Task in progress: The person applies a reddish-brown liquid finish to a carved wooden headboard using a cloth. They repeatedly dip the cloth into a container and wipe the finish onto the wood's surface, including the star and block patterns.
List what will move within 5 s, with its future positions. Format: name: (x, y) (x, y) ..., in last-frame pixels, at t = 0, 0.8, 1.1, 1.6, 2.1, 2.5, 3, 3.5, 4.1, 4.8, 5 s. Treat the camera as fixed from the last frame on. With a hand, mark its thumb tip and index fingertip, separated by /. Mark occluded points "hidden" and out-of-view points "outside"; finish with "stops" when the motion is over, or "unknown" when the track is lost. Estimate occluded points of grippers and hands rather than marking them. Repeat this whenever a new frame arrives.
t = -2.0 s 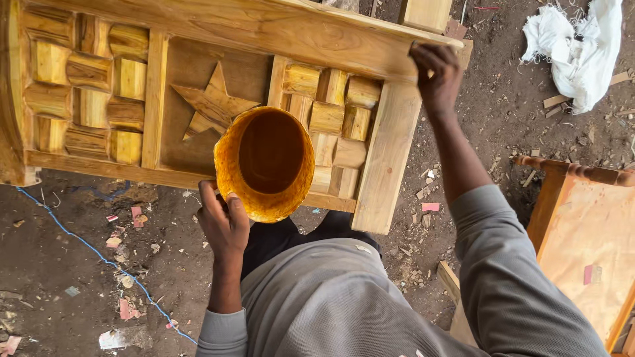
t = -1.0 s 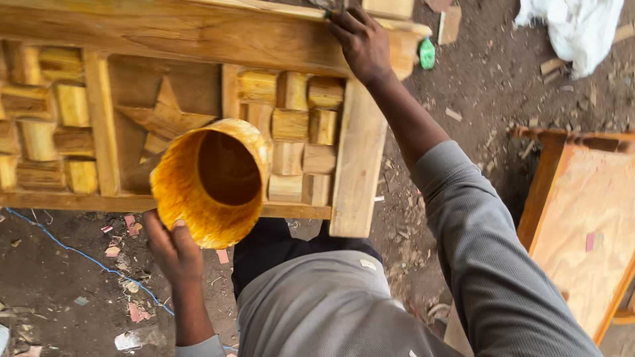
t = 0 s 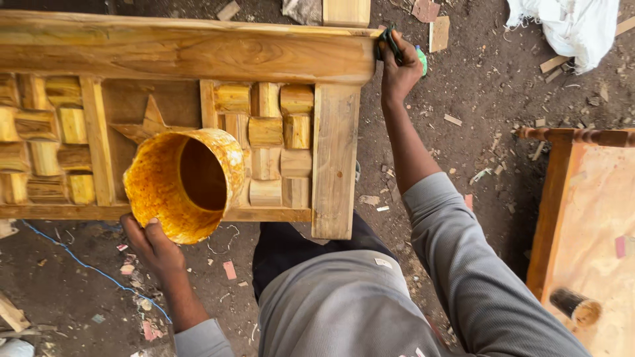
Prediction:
orange-stained plastic container: (185, 184) (181, 180) (167, 180) (159, 179) (161, 180) (190, 209) (167, 204) (127, 206) (107, 224) (121, 212) (136, 202)
small dark green cloth: (388, 43) (379, 55) (379, 43) (375, 42) (358, 137) (327, 183) (207, 228) (134, 234) (155, 181) (130, 187) (113, 205)
left hand: (152, 222)/(146, 212) (155, 226)/(136, 205) (139, 229)/(109, 206) (137, 231)/(103, 203) (132, 228)/(107, 202) (155, 249)/(136, 233) (139, 244)/(130, 226) (110, 242)/(96, 215) (98, 245)/(81, 226) (122, 238)/(94, 205) (127, 228)/(105, 195)
right hand: (389, 41)/(395, 32) (380, 53)/(381, 40) (382, 51)/(381, 36) (381, 45)/(382, 31) (363, 136)/(360, 125) (319, 198)/(325, 165) (210, 247)/(203, 216) (138, 244)/(123, 222) (160, 187)/(155, 173) (134, 194)/(125, 183) (120, 208)/(105, 204)

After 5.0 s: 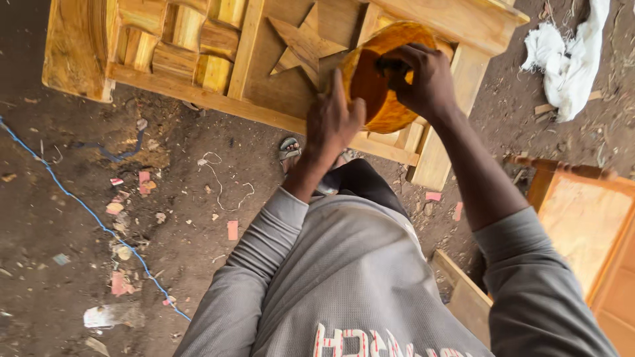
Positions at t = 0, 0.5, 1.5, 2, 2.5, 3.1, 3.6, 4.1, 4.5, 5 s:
orange-stained plastic container: (385, 77) (318, 104) (206, 203) (183, 180) (192, 190) (202, 188) (209, 193) (207, 204) (212, 209) (204, 209)
small dark green cloth: (391, 67) (427, 92) (379, 81) (367, 91) (378, 65) (388, 10) (376, 11) (365, 11) (375, 43) outside
left hand: (357, 98)/(334, 68) (287, 142)/(279, 125) (199, 249)/(183, 241) (174, 230)/(160, 221) (183, 235)/(168, 225) (192, 236)/(176, 227) (207, 240)/(195, 235) (212, 248)/(199, 242) (223, 250)/(210, 245) (213, 249)/(201, 244)
right hand: (391, 73)/(384, 65) (424, 97)/(425, 84) (386, 82)/(381, 79) (368, 104)/(364, 96) (382, 65)/(374, 62) (390, 9)/(388, 5) (377, 42)/(362, 36) outside (371, 42)/(367, 20) outside

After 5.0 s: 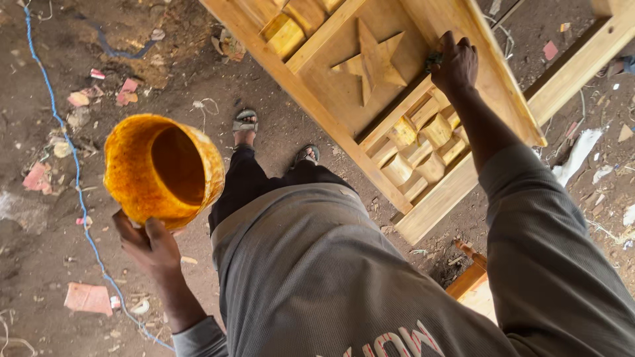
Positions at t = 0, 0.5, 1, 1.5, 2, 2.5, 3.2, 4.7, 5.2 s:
orange-stained plastic container: (164, 172) (163, 162) (154, 142) (161, 139) (164, 128) (194, 112) (249, 134) (294, 73) (310, 86)
small dark green cloth: (434, 61) (363, 139) (360, 129) (307, 75) (311, 86) (404, 155) (394, 139) (363, 160) (359, 167)
left hand: (151, 220)/(137, 207) (149, 212)/(132, 192) (137, 192)/(125, 179) (138, 190)/(126, 171) (134, 178)/(119, 157) (160, 165)/(149, 137) (209, 179)/(201, 154) (243, 91)/(243, 67) (264, 95)/(266, 74)
right hand: (434, 69)/(443, 47) (369, 132)/(365, 124) (356, 130)/(358, 121) (305, 74)/(306, 68) (311, 90)/(304, 83) (397, 146)/(400, 142) (394, 137)/(394, 137) (363, 160)/(362, 159) (363, 165)/(360, 163)

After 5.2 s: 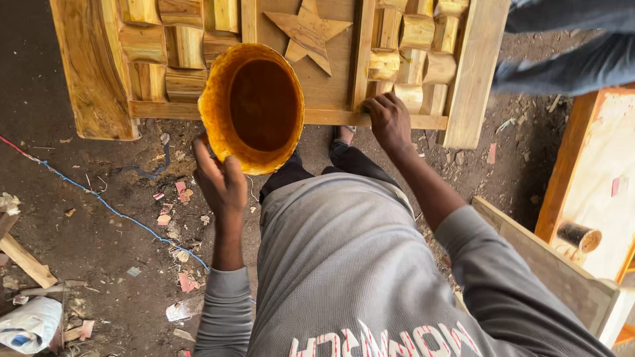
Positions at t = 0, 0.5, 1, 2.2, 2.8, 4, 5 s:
orange-stained plastic container: (252, 108) (254, 114) (251, 117) (247, 112) (257, 106) (303, 117) (290, 113)
small dark green cloth: (365, 107) hidden hidden (379, 101) (391, 96) (357, 96) (346, 91)
left hand: (228, 153)/(218, 134) (231, 159)/(216, 136) (229, 162)/(217, 142) (223, 154)/(207, 132) (234, 146)/(219, 130) (284, 158)/(266, 137) (269, 154)/(248, 133)
right hand: (367, 102)/(363, 102) (369, 96)/(359, 93) (383, 82)/(383, 81) (375, 112)/(368, 109) (401, 97)/(396, 92) (365, 70)/(344, 83) (352, 92)/(338, 77)

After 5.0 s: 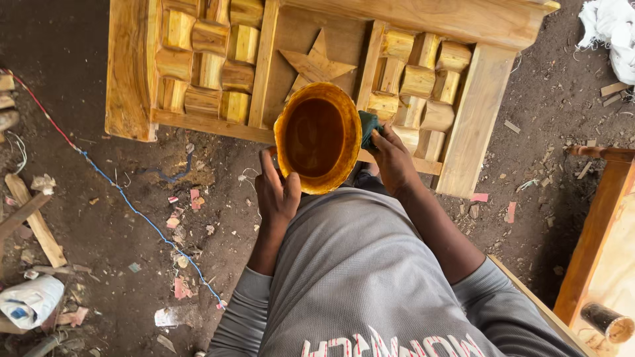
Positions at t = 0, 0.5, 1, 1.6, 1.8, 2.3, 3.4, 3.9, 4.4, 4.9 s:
orange-stained plastic container: (317, 138) (320, 136) (314, 129) (322, 127) (317, 126) (315, 124) (310, 127) stops
small dark green cloth: (369, 129) (372, 127) (361, 114) (333, 123) (304, 123) (310, 121) (403, 109) (403, 104) (391, 104) (403, 103)
left hand: (293, 169)/(279, 148) (296, 168)/(275, 143) (293, 165)/(275, 143) (299, 163)/(271, 137) (299, 162)/(267, 135) (301, 161)/(270, 132) (289, 161)/(272, 137) stops
right hand: (374, 131)/(365, 116) (363, 151)/(369, 106) (361, 128)/(364, 108) (340, 136)/(331, 119) (302, 118)/(302, 117) (311, 119)/(308, 111) (406, 108)/(404, 99) (403, 107)/(400, 97) (391, 107)/(388, 102) (396, 92)/(394, 91)

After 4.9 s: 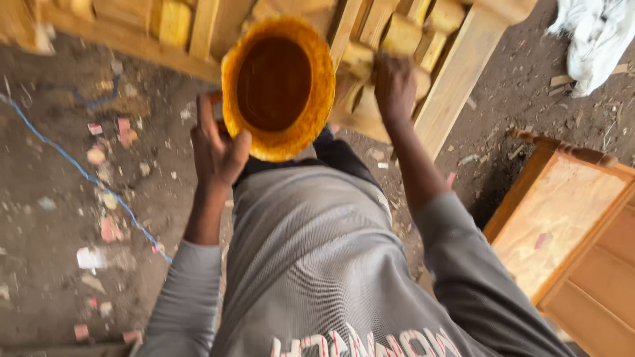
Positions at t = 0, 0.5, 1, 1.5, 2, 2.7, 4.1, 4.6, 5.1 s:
small dark green cloth: (385, 81) (398, 83) (398, 73) (381, 74) (386, 74) (367, 92) hidden (364, 113) (373, 122)
right hand: (381, 66)/(379, 64) (407, 76)/(409, 73) (414, 72)/(409, 73) (385, 73)/(386, 74) (391, 76)/(396, 66) (367, 93)/(369, 89) (374, 104)/(372, 96) (374, 128)/(363, 119) (371, 128)/(359, 116)

